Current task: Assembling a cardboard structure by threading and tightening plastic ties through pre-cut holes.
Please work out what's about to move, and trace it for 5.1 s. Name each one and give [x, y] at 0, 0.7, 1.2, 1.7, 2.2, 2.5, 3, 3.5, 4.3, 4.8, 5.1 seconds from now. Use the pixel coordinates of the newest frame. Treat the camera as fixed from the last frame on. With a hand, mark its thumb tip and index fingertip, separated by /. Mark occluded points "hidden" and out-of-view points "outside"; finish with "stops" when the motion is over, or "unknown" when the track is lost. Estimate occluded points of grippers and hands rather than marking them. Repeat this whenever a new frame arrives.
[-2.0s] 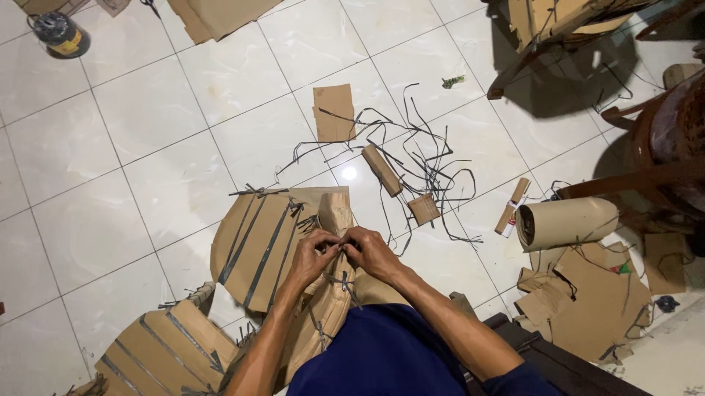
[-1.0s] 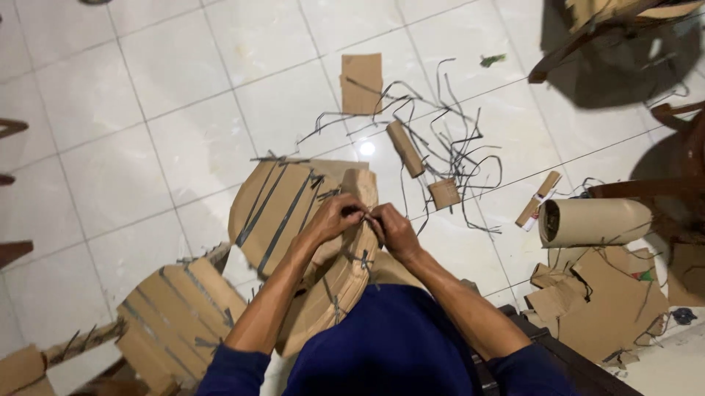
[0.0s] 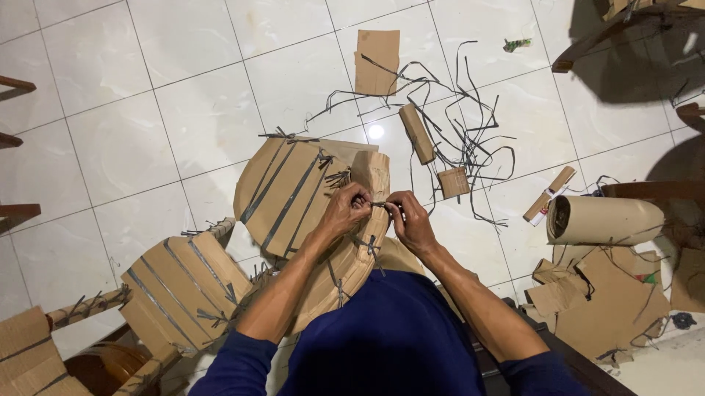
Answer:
short black plastic tie: [378, 205] [384, 200] [384, 201] [383, 224] stops
long black plastic tie: [481, 207] [481, 207] [481, 207] [481, 207] [481, 207] [481, 207] [481, 207] [457, 204] [483, 204] [511, 196] [494, 201]
left hand: [371, 207]/[370, 201] [376, 203]/[379, 197] [374, 203]/[374, 200] [338, 241]/[328, 220] [347, 260]/[338, 241] [429, 264]/[425, 250] [387, 290]/[387, 277] [341, 280]/[326, 268] [404, 248]/[403, 253] [444, 183]/[437, 176] [457, 175]/[448, 167]
right hand: [389, 202]/[389, 205] [388, 196]/[392, 198] [393, 189]/[395, 192] [426, 284]/[431, 292] [443, 319]/[444, 330] [467, 298]/[472, 305] [468, 238]/[467, 239] [437, 216]/[447, 212] [478, 237]/[480, 234] [481, 235]/[476, 234] [476, 217]/[471, 214]

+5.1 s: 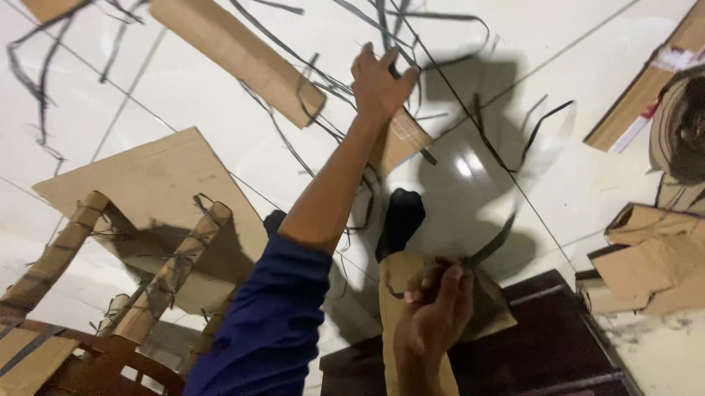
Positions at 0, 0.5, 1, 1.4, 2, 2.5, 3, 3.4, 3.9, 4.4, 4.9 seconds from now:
long black plastic tie: [513, 181] [503, 172] [473, 186] [474, 163] stops
bunch of black plastic ties: [391, 55] [273, 119] [225, 185] [252, 123] [208, 123] outside hidden hidden hidden outside outside
left hand: [413, 74]/[390, 51] [251, 141]/[253, 132] [237, 202]/[220, 186] [254, 135]/[259, 148] [226, 110]/[235, 116] [175, 363]/[197, 359] outside outside outside outside outside
right hand: [460, 268]/[443, 265] [473, 266]/[457, 254] [463, 252]/[450, 249] [458, 232]/[482, 226] [442, 230]/[439, 214] [435, 360]/[424, 340] outside outside outside outside outside

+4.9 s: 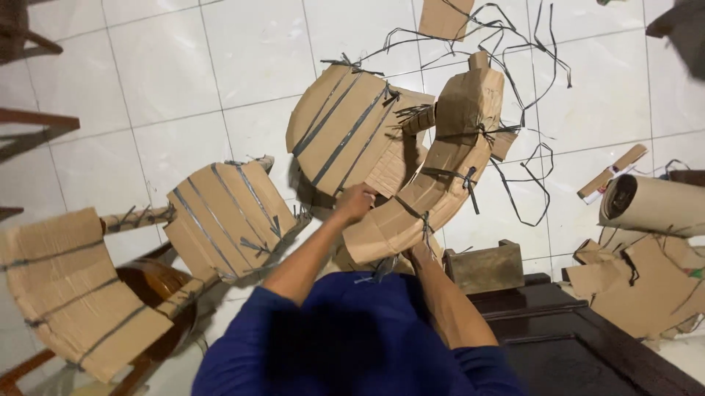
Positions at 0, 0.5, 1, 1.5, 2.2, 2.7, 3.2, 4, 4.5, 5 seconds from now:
bunch of black plastic ties: [402, 259] [416, 247] [421, 247] [406, 263] [400, 272] [397, 244] [409, 244] [425, 234] [424, 235] [419, 237]
left hand: [368, 198]/[374, 194] [378, 201]/[379, 195] [383, 201]/[378, 195] [358, 194]/[353, 191] [360, 225]/[366, 218] [376, 254]/[381, 251] [385, 247]/[391, 242] [406, 246]/[408, 244] [400, 237]/[406, 232] [400, 225]/[389, 233]
right hand: [413, 229]/[415, 230] [422, 249]/[426, 245] [400, 242]/[403, 234] [397, 261]/[396, 251] [399, 288]/[395, 285] [383, 250]/[384, 260] [397, 256]/[396, 249] [402, 247]/[399, 251] [411, 249]/[409, 247] [403, 244]/[410, 251]

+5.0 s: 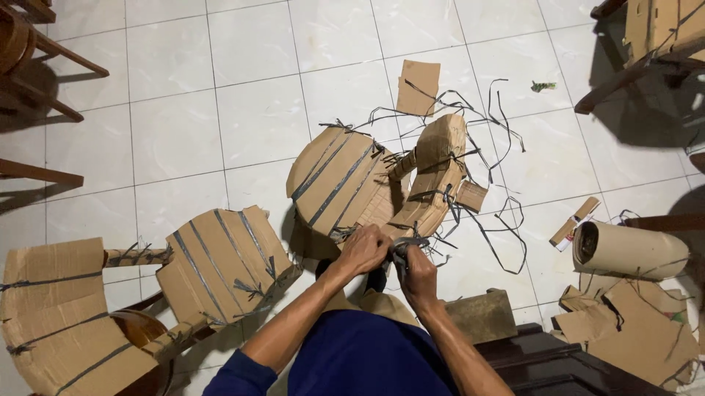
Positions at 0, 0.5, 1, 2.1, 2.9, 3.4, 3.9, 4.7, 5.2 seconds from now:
bunch of black plastic ties: [405, 246] [406, 245] [404, 252] [428, 243] [416, 250] [409, 247] stops
left hand: [388, 239]/[379, 248] [393, 248]/[392, 247] [384, 224]/[380, 223] [389, 247]/[394, 245] [375, 247]/[373, 245] [392, 261]/[392, 258] [388, 249]/[387, 247] [384, 248]/[386, 244] [387, 241]/[388, 239]
right hand: [392, 252]/[399, 256] [395, 251]/[399, 257] [395, 255]/[395, 260] [415, 250]/[409, 256] [398, 254]/[395, 250] [391, 258]/[392, 256] [392, 246]/[399, 262] [393, 259]/[397, 253] [392, 254]/[398, 250]

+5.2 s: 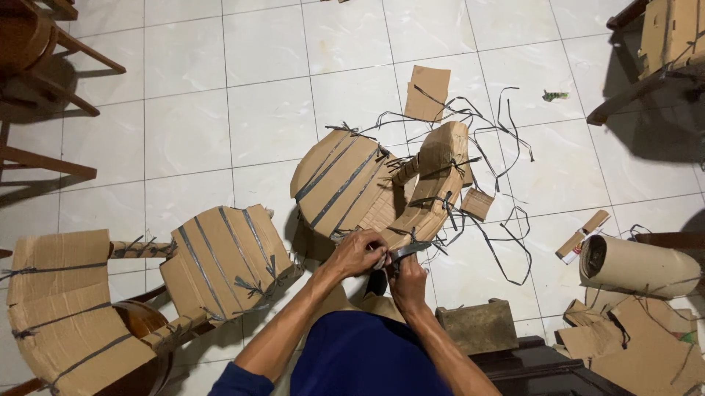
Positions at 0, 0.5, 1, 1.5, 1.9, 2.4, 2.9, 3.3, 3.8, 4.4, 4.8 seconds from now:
bunch of black plastic ties: [404, 253] [406, 251] [406, 257] [470, 260] [479, 254] [480, 214] [456, 202] [450, 194] [446, 200] [473, 174] [472, 168]
left hand: [383, 250]/[385, 249] [385, 243]/[388, 241] [381, 239]/[381, 236] [366, 241]/[369, 233] [353, 236]/[356, 229] [352, 218]/[357, 212] [393, 201]/[394, 196] [403, 196]/[400, 202] [402, 186]/[402, 188] [390, 172]/[392, 169] [412, 168]/[410, 173]
right hand: [389, 264]/[395, 260] [386, 247]/[393, 251] [386, 259]/[392, 262] [482, 266]/[472, 270] [496, 239]/[481, 235] [491, 200]/[478, 201] [445, 194]/[446, 197] [434, 180]/[436, 183] [434, 186]/[435, 189] [468, 188]/[459, 189] [466, 176]/[460, 181]

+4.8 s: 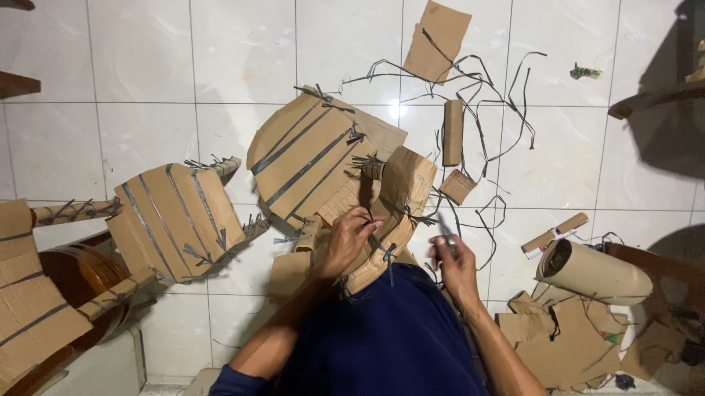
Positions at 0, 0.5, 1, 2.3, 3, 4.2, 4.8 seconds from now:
bunch of black plastic ties: [447, 236] [448, 230] [426, 222] [432, 231] [440, 246] [423, 232] [438, 216]
left hand: [378, 222]/[374, 226] [354, 208]/[359, 204] [348, 204]/[354, 201] [349, 196]/[349, 204] [373, 230]/[378, 225] [414, 232]/[409, 231] [400, 228]/[408, 226]
right hand: [439, 240]/[431, 241] [453, 228]/[435, 237] [421, 221]/[419, 217] [431, 234]/[427, 234] [432, 259]/[426, 256] [411, 233]/[408, 221] [432, 211]/[425, 208]

